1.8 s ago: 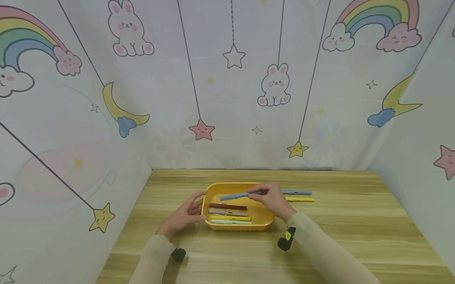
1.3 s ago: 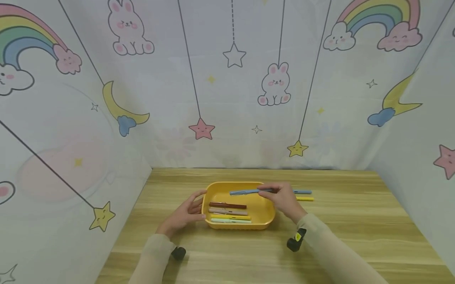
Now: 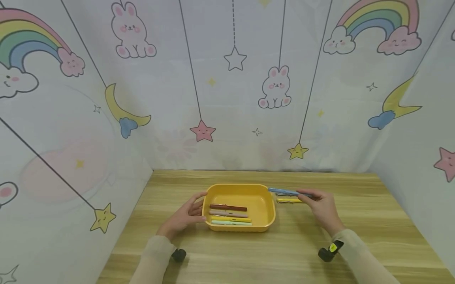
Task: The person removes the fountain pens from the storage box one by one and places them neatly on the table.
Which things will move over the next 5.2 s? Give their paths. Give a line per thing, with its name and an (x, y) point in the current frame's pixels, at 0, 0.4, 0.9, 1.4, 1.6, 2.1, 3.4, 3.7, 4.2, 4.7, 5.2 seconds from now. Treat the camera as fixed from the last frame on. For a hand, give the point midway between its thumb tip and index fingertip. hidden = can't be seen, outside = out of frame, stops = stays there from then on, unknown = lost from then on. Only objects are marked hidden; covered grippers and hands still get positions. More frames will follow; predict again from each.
blue fountain pen: (289, 192) (297, 198) (299, 205) stops
right hand: (292, 191) (298, 196) (301, 203) (300, 207) (300, 209) (299, 209) (299, 207) (299, 207) (294, 197) (276, 193) (260, 189)

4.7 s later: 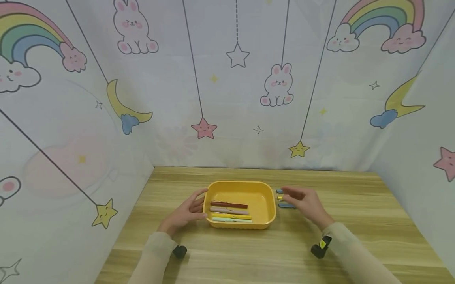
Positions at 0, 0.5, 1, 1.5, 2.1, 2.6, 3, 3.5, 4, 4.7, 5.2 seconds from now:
dark red fountain pen: (229, 205) (229, 205) (229, 205) (229, 205) (229, 205) (230, 205) (230, 204) (232, 204) (233, 203) (236, 199) (237, 195)
right hand: (277, 191) (261, 187) (244, 190) (238, 195) (233, 200) (233, 203) (233, 203) (234, 202) (235, 201) (238, 199) (239, 194)

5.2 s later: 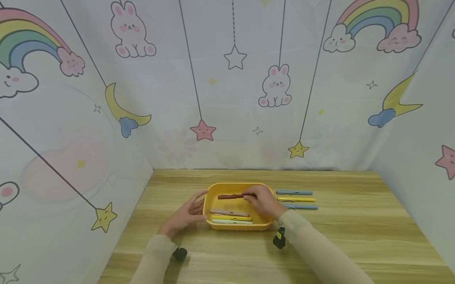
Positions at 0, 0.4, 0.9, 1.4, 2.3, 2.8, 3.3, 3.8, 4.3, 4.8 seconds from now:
dark red fountain pen: (237, 196) (239, 192) (241, 194) (243, 195) (250, 193) (261, 195) (270, 198) (283, 200) (298, 202) (303, 211)
right hand: (238, 195) (240, 192) (243, 192) (245, 192) (252, 190) (263, 193) (272, 195) (285, 198) (300, 201) (303, 208)

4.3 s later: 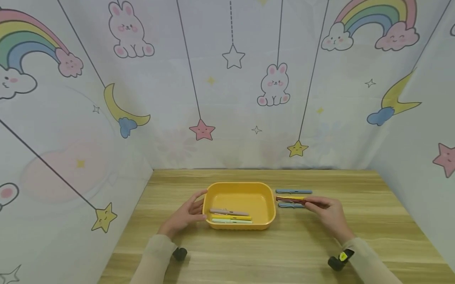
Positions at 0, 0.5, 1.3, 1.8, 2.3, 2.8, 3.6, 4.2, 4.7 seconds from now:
dark red fountain pen: (297, 201) (302, 209) (300, 214) stops
right hand: (299, 200) (302, 207) (300, 212) (301, 214) (300, 212) (300, 212) (298, 200) (273, 191) (253, 191)

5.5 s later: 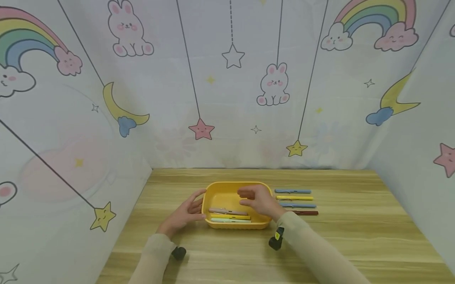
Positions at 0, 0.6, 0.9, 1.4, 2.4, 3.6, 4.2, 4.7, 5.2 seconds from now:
pale pink fountain pen: (228, 211) (228, 211) (228, 212) (228, 212) (228, 210) (230, 196) (232, 194) (235, 193) (236, 194)
right hand: (235, 195) (229, 205) (230, 207) (232, 208) (234, 210) (236, 197) (238, 192) (241, 192) (242, 193)

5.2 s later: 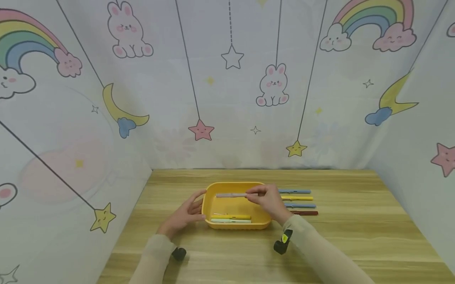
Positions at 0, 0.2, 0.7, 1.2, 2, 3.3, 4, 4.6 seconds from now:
pale pink fountain pen: (236, 195) (237, 195) (239, 196) (245, 196) (261, 195) (295, 204) (299, 216) (299, 221)
right hand: (242, 193) (242, 193) (245, 192) (250, 193) (267, 192) (298, 203) (303, 214) (303, 218)

